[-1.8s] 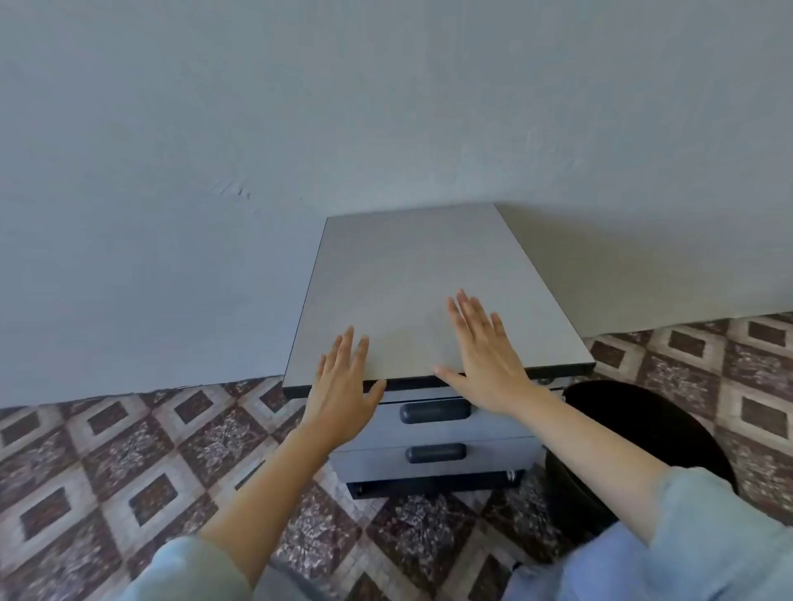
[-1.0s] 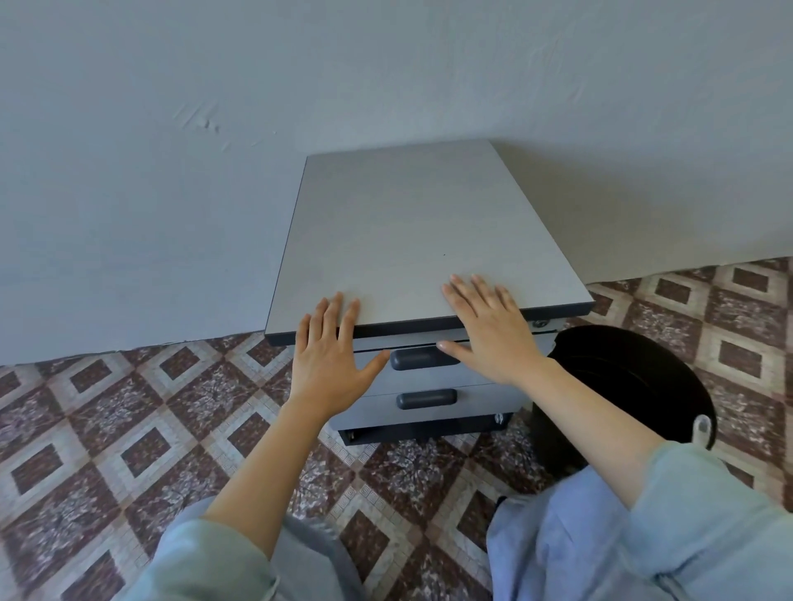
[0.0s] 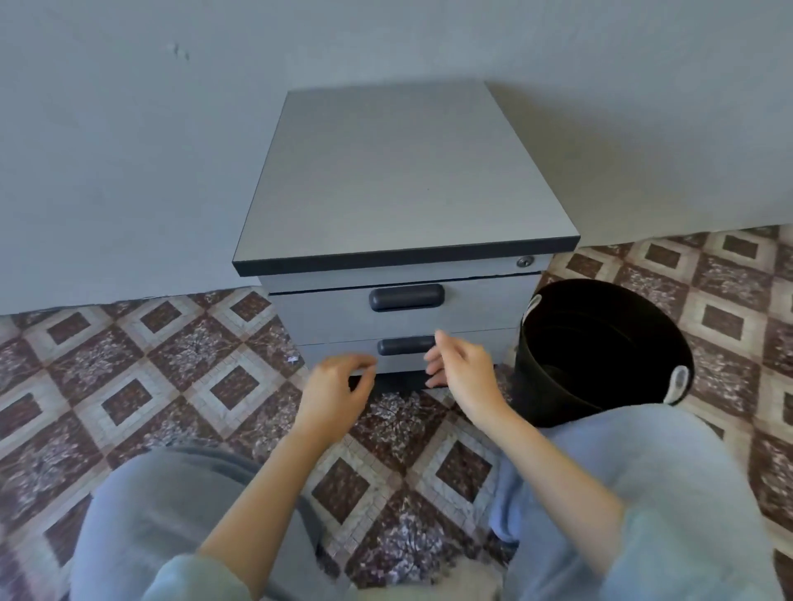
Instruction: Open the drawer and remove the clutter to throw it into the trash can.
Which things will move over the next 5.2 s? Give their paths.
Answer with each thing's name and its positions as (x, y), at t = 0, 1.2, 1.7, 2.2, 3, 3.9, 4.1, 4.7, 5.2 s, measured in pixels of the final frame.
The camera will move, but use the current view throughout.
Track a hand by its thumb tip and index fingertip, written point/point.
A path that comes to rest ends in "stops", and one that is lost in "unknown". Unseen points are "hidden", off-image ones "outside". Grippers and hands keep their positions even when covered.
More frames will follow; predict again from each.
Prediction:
gray lower cabinet drawer: (406, 353) (408, 355) (411, 376) (416, 399) (413, 404) (415, 438) stops
bunch of purple and blue labeled plastic wrappers: hidden hidden (453, 379) (453, 379) (453, 379) (453, 379) (453, 379) (464, 446) (465, 460)
black staple remover package with white cards: hidden hidden (335, 378) (335, 378) (335, 378) (335, 378) (335, 378) (332, 429) (351, 444)
left hand: (369, 361)/(372, 361) (366, 336)/(395, 364) (377, 373)/(390, 403) (385, 433)/(397, 482) (390, 446)/(386, 422) (393, 531)/(387, 517) (387, 499)/(384, 498) (363, 449)/(336, 411) (358, 451)/(342, 421)
right hand: (439, 331)/(426, 362) (452, 324)/(402, 352) (432, 368)/(427, 393) (438, 424)/(438, 466) (429, 450)/(420, 421) (438, 521)/(427, 513) (429, 485)/(424, 480) (462, 435)/(455, 384) (460, 434)/(463, 394)

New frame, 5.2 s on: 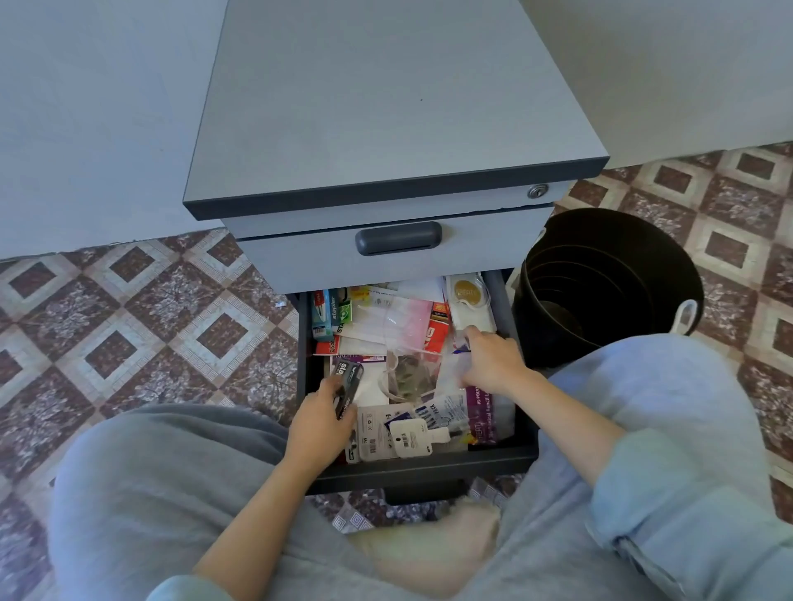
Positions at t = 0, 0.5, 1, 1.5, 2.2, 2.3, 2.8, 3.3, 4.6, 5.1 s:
bunch of purple and blue labeled plastic wrappers: (461, 397) (461, 402) (461, 338) (476, 330) (460, 334) (467, 328) (604, 290) (686, 276) (566, 312) (566, 312)
black staple remover package with white cards: (347, 387) (345, 390) (363, 374) (418, 435) (419, 428) (409, 408) (477, 371) (561, 306) (620, 306) hidden
left hand: (354, 401)/(336, 371) (350, 404)/(327, 375) (367, 388)/(359, 354) (430, 429)/(423, 405) (431, 436)/(419, 382) (430, 418)/(415, 366) (508, 358)/(502, 351) (595, 279)/(579, 285) (532, 277)/(503, 271) (401, 349)/(385, 341)
right hand: (459, 380)/(462, 338) (465, 392)/(468, 383) (472, 334)/(498, 337) (496, 320)/(509, 329) (489, 323)/(492, 318) (500, 315)/(502, 314) (667, 272)/(667, 277) (772, 258)/(770, 262) (653, 217)/(642, 248) (484, 288)/(486, 314)

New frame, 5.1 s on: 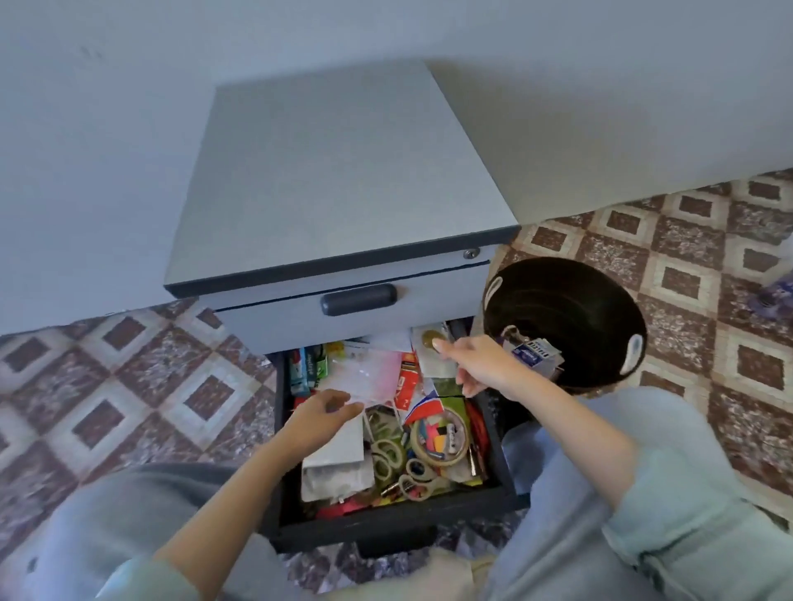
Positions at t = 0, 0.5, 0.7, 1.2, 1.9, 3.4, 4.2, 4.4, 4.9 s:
stack of white packets with purple headers: (337, 456) (337, 456) (327, 451) (334, 445) (340, 440) (339, 459) (355, 455) stops
left hand: (363, 400)/(352, 394) (335, 466)/(327, 414) (340, 488)/(344, 433) (336, 490)/(342, 431) (344, 475)/(347, 425) (352, 462)/(336, 418) (358, 440)/(314, 440) (351, 434)/(326, 440) (351, 437)/(332, 440)
right hand: (432, 339)/(441, 362) (404, 382)/(411, 395) (406, 391)/(415, 406) (413, 385)/(418, 405) (416, 389)/(423, 412) (421, 407)/(423, 421) (414, 402)/(411, 408) (418, 376)/(425, 377) (400, 363)/(431, 333)

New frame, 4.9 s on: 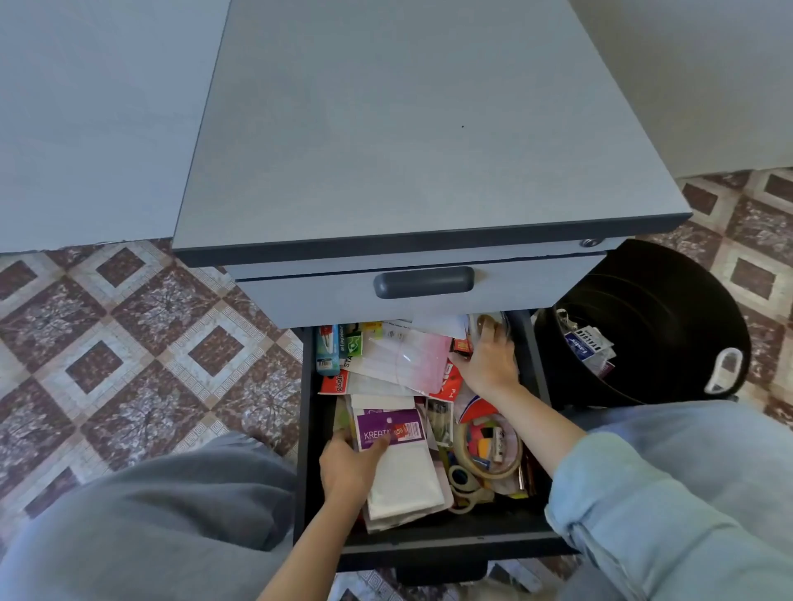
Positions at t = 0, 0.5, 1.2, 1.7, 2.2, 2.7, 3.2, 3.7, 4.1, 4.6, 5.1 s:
stack of white packets with purple headers: (399, 460) (401, 467) (389, 461) (391, 459) (404, 444) (487, 409) (602, 340) (596, 350) (576, 333) stops
clear blister pack with yellow card: (491, 335) (481, 337) (509, 374) (532, 404) (541, 393) (698, 380) outside (788, 340) (675, 338) (602, 344) (602, 344)
left hand: (389, 433)/(365, 433) (390, 434)/(367, 434) (380, 450)/(358, 443) (384, 468)/(369, 454) (405, 462)/(394, 431) (504, 418)/(500, 387) (658, 329)/(671, 321) (646, 328)/(601, 311) (621, 332)/(582, 323) (601, 339)/(595, 343) (421, 417)/(430, 430)
right hand: (449, 352)/(487, 319) (456, 348)/(483, 335) (493, 387)/(511, 372) (525, 427)/(548, 420) (547, 426)/(532, 406) outside/(717, 398) outside outside (734, 322)/(723, 329) (746, 305)/(727, 306) (542, 379)/(528, 374)

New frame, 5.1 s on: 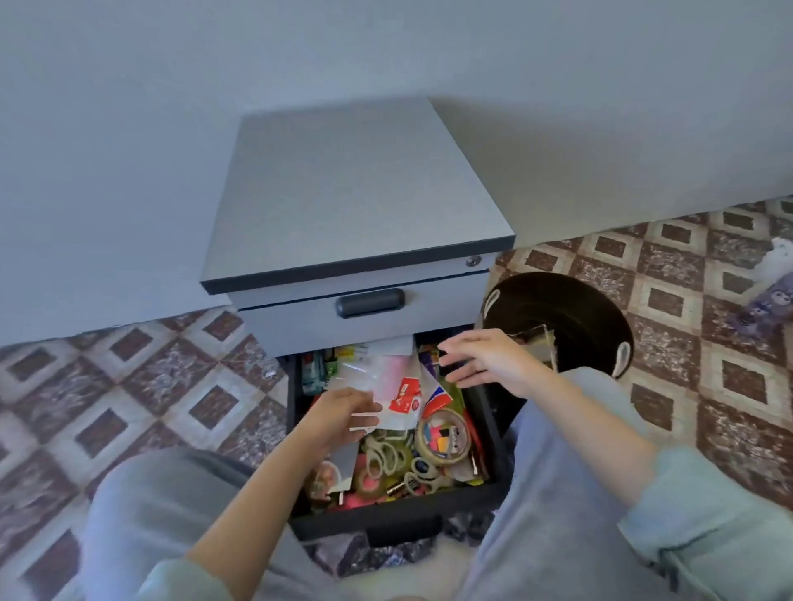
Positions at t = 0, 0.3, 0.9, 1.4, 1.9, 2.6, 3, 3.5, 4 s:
pink stapler package with red DIY packet: (378, 379) (378, 379) (378, 379) (373, 377) (381, 376) (363, 427) (336, 433) (353, 425) (309, 421)
left hand: (370, 392)/(377, 401) (319, 441)/(328, 443) (343, 429)/(343, 430) (356, 385)/(352, 393) (369, 361)/(360, 385) (356, 424)/(354, 424) (326, 432)/(326, 420) (343, 420)/(348, 412) (293, 414)/(300, 414)
right hand: (443, 348)/(438, 349) (407, 374)/(403, 376) (434, 383)/(428, 388) (436, 369)/(429, 376) (431, 371)/(424, 380) (428, 375)/(422, 383) (430, 383)/(428, 389) (395, 387)/(387, 395) (401, 374)/(398, 378)

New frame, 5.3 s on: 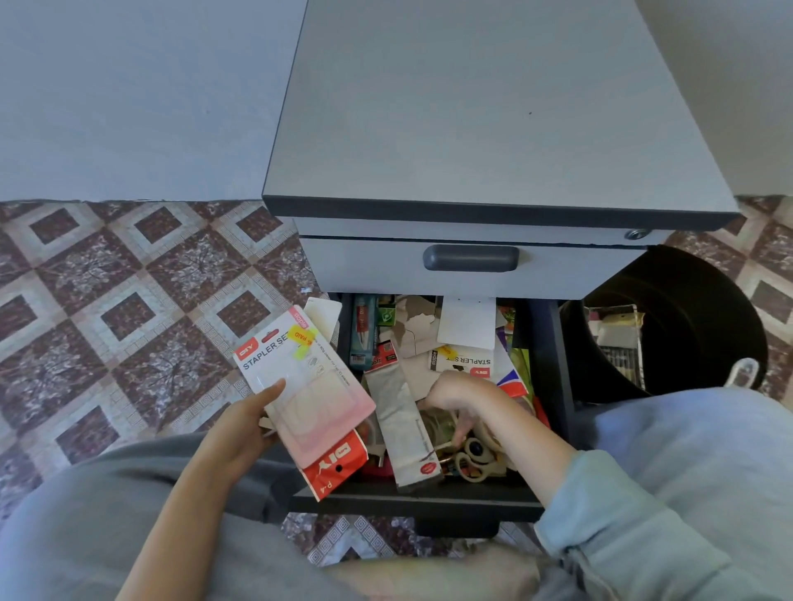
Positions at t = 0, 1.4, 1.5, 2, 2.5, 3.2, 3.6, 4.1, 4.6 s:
pink stapler package with red DIY packet: (306, 394) (314, 389) (315, 391) (314, 390) (312, 389) (326, 391) (352, 402) (485, 422) (636, 376)
spoon packaging with clear wrapper and white card: (403, 424) (401, 422) (398, 422) (392, 421) (385, 419) (482, 429) (528, 448) (749, 404) outside
left hand: (286, 381)/(293, 379) (298, 378)/(304, 379) (297, 378)/(302, 380) (297, 376)/(301, 378) (297, 375)/(302, 376) (309, 376)/(314, 373) (328, 382)/(331, 380) (467, 391)/(472, 388) (632, 341)/(626, 346)
right hand: (419, 403)/(425, 402) (392, 384)/(425, 392) (390, 375)/(421, 388) (378, 376)/(396, 386) (384, 373)/(391, 374) (461, 404)/(459, 395) (505, 413)/(499, 401) (688, 375)/(706, 376) outside

